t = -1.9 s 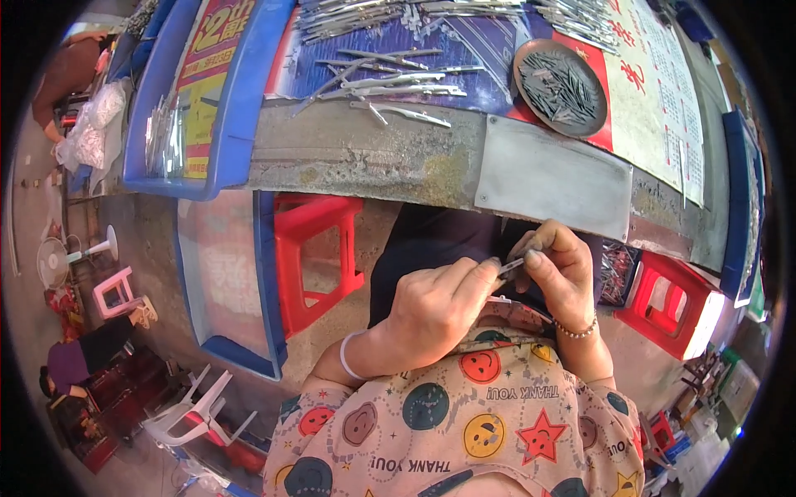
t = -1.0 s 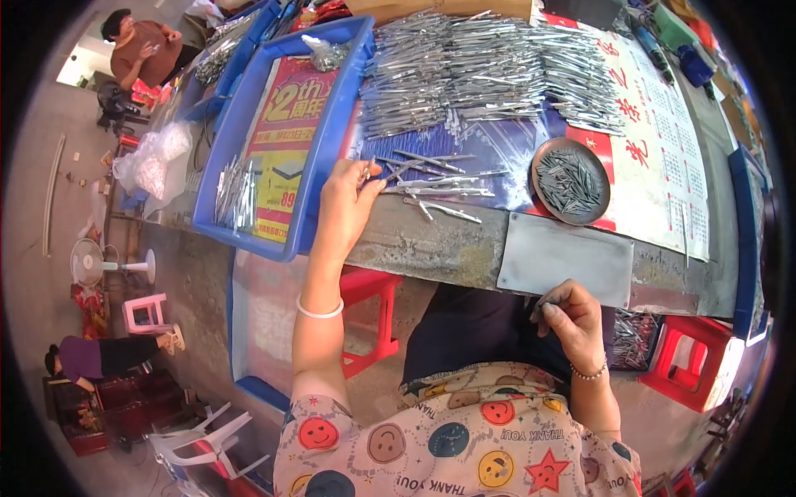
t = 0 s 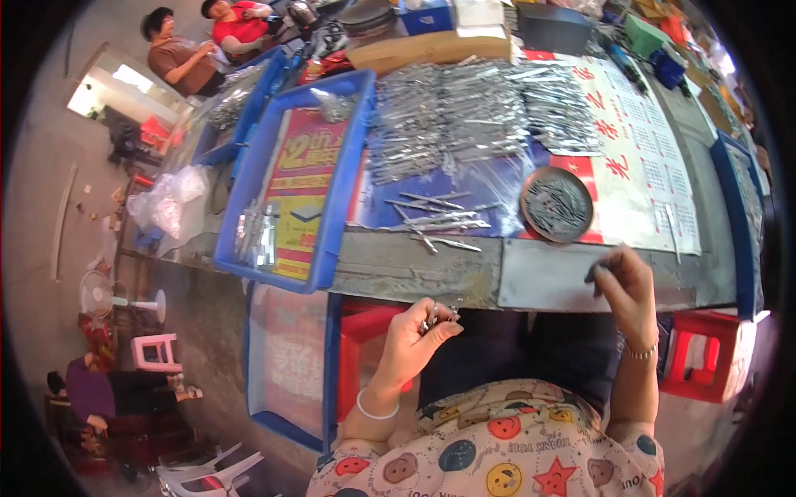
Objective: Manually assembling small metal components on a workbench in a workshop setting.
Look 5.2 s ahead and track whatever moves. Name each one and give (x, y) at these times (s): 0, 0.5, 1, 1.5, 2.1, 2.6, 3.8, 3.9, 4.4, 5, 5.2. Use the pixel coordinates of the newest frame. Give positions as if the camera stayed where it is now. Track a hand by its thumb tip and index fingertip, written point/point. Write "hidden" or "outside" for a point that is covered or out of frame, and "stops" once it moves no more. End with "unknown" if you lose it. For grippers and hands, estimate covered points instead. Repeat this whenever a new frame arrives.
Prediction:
silver metal handle: (427, 324) (471, 370) (476, 365) (475, 365) (487, 357) (505, 365) (507, 371) (507, 371) (507, 375) (519, 378) (519, 379)
silver metal handle: (444, 316) (494, 365) (500, 360) (505, 355) (527, 348) (541, 353) (541, 362) (540, 362) (537, 364) (534, 353) (532, 354)
small dark metal pin: hidden hidden hidden hidden (565, 284) (571, 303) (558, 348) (557, 348) (555, 352) (547, 350) (546, 351)
left hand: (459, 324)/(441, 327) (494, 376)/(495, 371) (502, 370)/(500, 366) (501, 368)/(498, 365) (515, 358)/(511, 351) (527, 368)/(531, 360) (531, 376)/(535, 363) (531, 376)/(535, 363) (529, 378)/(529, 368) (513, 373)/(521, 357) (512, 372)/(519, 357)
right hand: (597, 272)/(598, 272) (573, 216)/(574, 201) (565, 201)/(562, 194) (558, 202)/(540, 180) (570, 291)/(568, 287) (574, 307)/(572, 309) (567, 345)/(570, 331) (566, 345)/(570, 331) (563, 351)/(569, 337) (554, 343)/(556, 341) (554, 346)/(557, 347)

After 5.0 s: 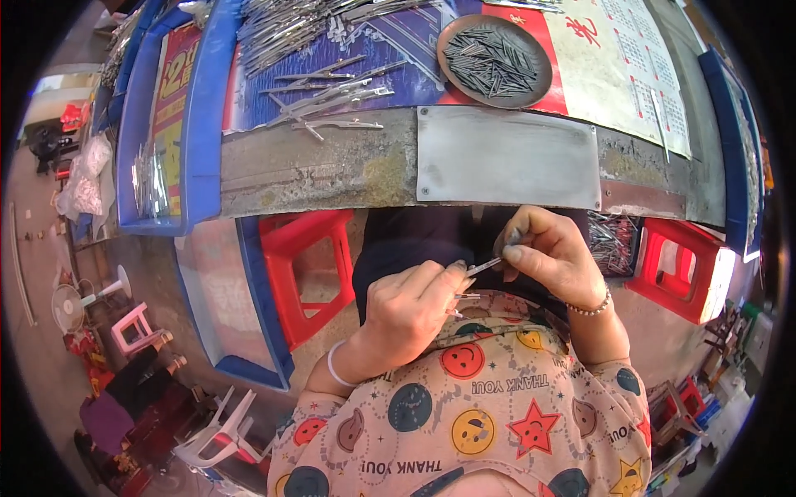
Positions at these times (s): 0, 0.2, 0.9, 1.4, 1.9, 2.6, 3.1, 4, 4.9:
silver metal handle: (463, 297) (463, 299) (464, 294) (473, 285) (475, 287) (482, 274) hidden hidden hidden
silver metal handle: (478, 268) (476, 269) (475, 265) (478, 258) (479, 260) (490, 245) outside outside hidden
small dark metal pin: (498, 260) (496, 260) (492, 257) (494, 249) (494, 253) (512, 233) hidden hidden hidden
left hand: (456, 289)/(462, 270) (454, 288)/(459, 270) (453, 288)/(459, 272) (455, 282)/(463, 266) (461, 280)/(461, 262) (460, 265)/(470, 247) outside outside outside
right hand: (506, 251)/(509, 248) (506, 255)/(512, 256) (499, 251)/(505, 253) (500, 241)/(505, 245) (502, 243)/(505, 247) (535, 232)/(533, 224) (586, 178)/(595, 176) (576, 188)/(590, 180) (583, 178)/(594, 173)

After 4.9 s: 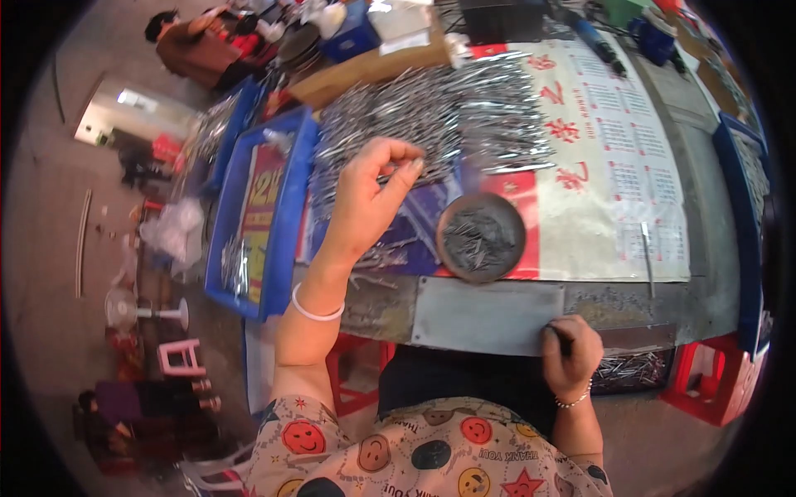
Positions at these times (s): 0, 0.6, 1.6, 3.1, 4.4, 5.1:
silver metal handle: hidden hidden (347, 276) (369, 371) (434, 392) (441, 397)
small dark metal pin: hidden hidden hidden hidden (461, 364) (448, 396)
left hand: (417, 169)/(416, 160) (354, 242)/(358, 236) (333, 284)/(332, 274) (373, 384)/(372, 373) (428, 401)/(436, 388) (432, 405)/(442, 395)
right hand: (548, 331)/(554, 328) (558, 317)/(563, 319) (567, 312)/(569, 314) (506, 233)/(505, 226) (464, 365)/(458, 340) (458, 397)/(462, 386)

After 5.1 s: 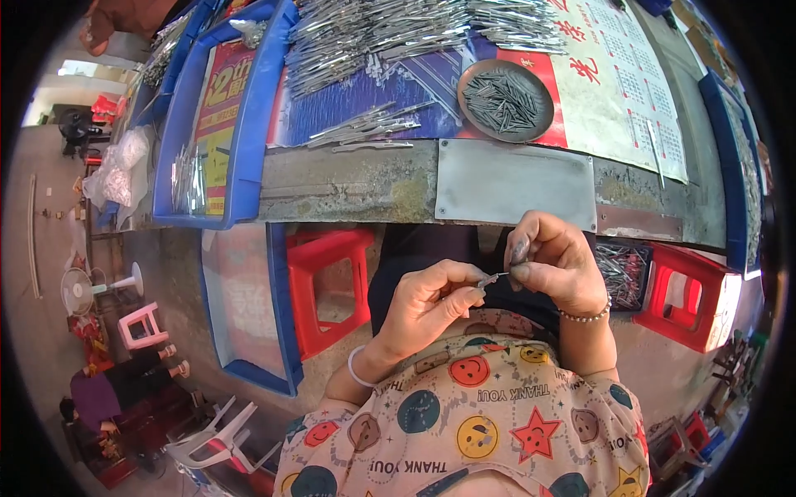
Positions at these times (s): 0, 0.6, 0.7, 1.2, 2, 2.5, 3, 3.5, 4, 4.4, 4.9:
silver metal handle: (483, 283) (482, 294) (482, 292) (479, 282) (476, 284) (473, 279) (375, 192) (356, 209) (337, 225) (414, 296) (438, 309)
silver metal handle: (373, 145) (373, 145) (373, 145) (373, 145) (373, 145) (373, 145) (373, 145) (385, 150) (344, 215) (437, 287) (465, 301)
small dark metal pin: (502, 273) (498, 292) (496, 290) (493, 278) (486, 281) (483, 277) hidden hidden hidden hidden hidden
left hand: (474, 294)/(481, 281) (471, 303)/(473, 291) (470, 304)/(471, 289) (464, 296)/(465, 279) (457, 296)/(463, 280) (456, 292)/(459, 276) (383, 200)/(371, 190) (375, 158)/(365, 147) (362, 229)/(350, 219) (433, 304)/(431, 287) (460, 310)/(459, 298)
right hand: (516, 273)/(520, 257) (510, 292)/(507, 279) (506, 287)/(504, 274) (500, 274)/(507, 277) (489, 278)/(502, 280) (489, 274)/(496, 276) (521, 234)/(521, 234) (511, 230)/(513, 234) (549, 152)/(552, 144) (528, 99)/(524, 92) (528, 103)/(521, 88)

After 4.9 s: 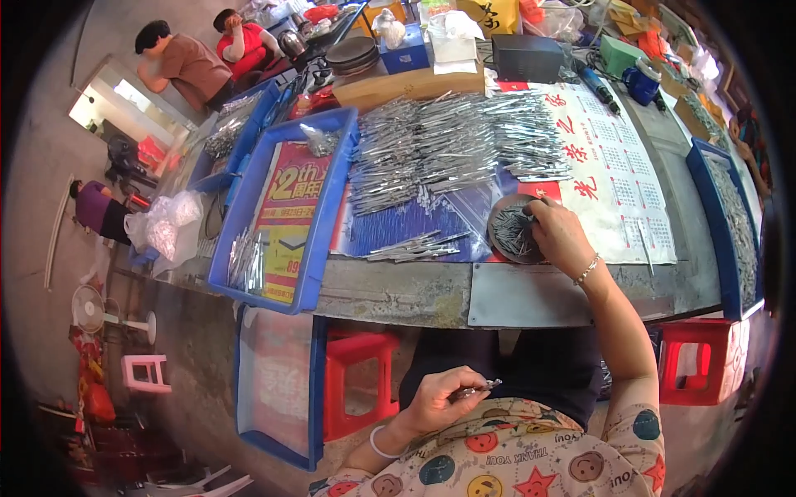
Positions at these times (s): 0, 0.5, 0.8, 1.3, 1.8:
silver metal handle: (465, 393) (480, 392) (483, 390) (476, 391) (473, 379)
silver metal handle: (488, 385) (505, 383) (508, 380) (496, 379) (492, 364)
small dark metal pin: hidden hidden hidden (526, 248) (524, 316)
left hand: (483, 394)/(482, 384) (499, 393)/(497, 385) (500, 392)/(502, 382) (489, 390)/(494, 382) (488, 383)/(494, 365)
right hand: (539, 226)/(534, 214) (540, 215)/(538, 203) (535, 226)/(531, 200) (533, 252)/(537, 248) (532, 311)/(528, 317)

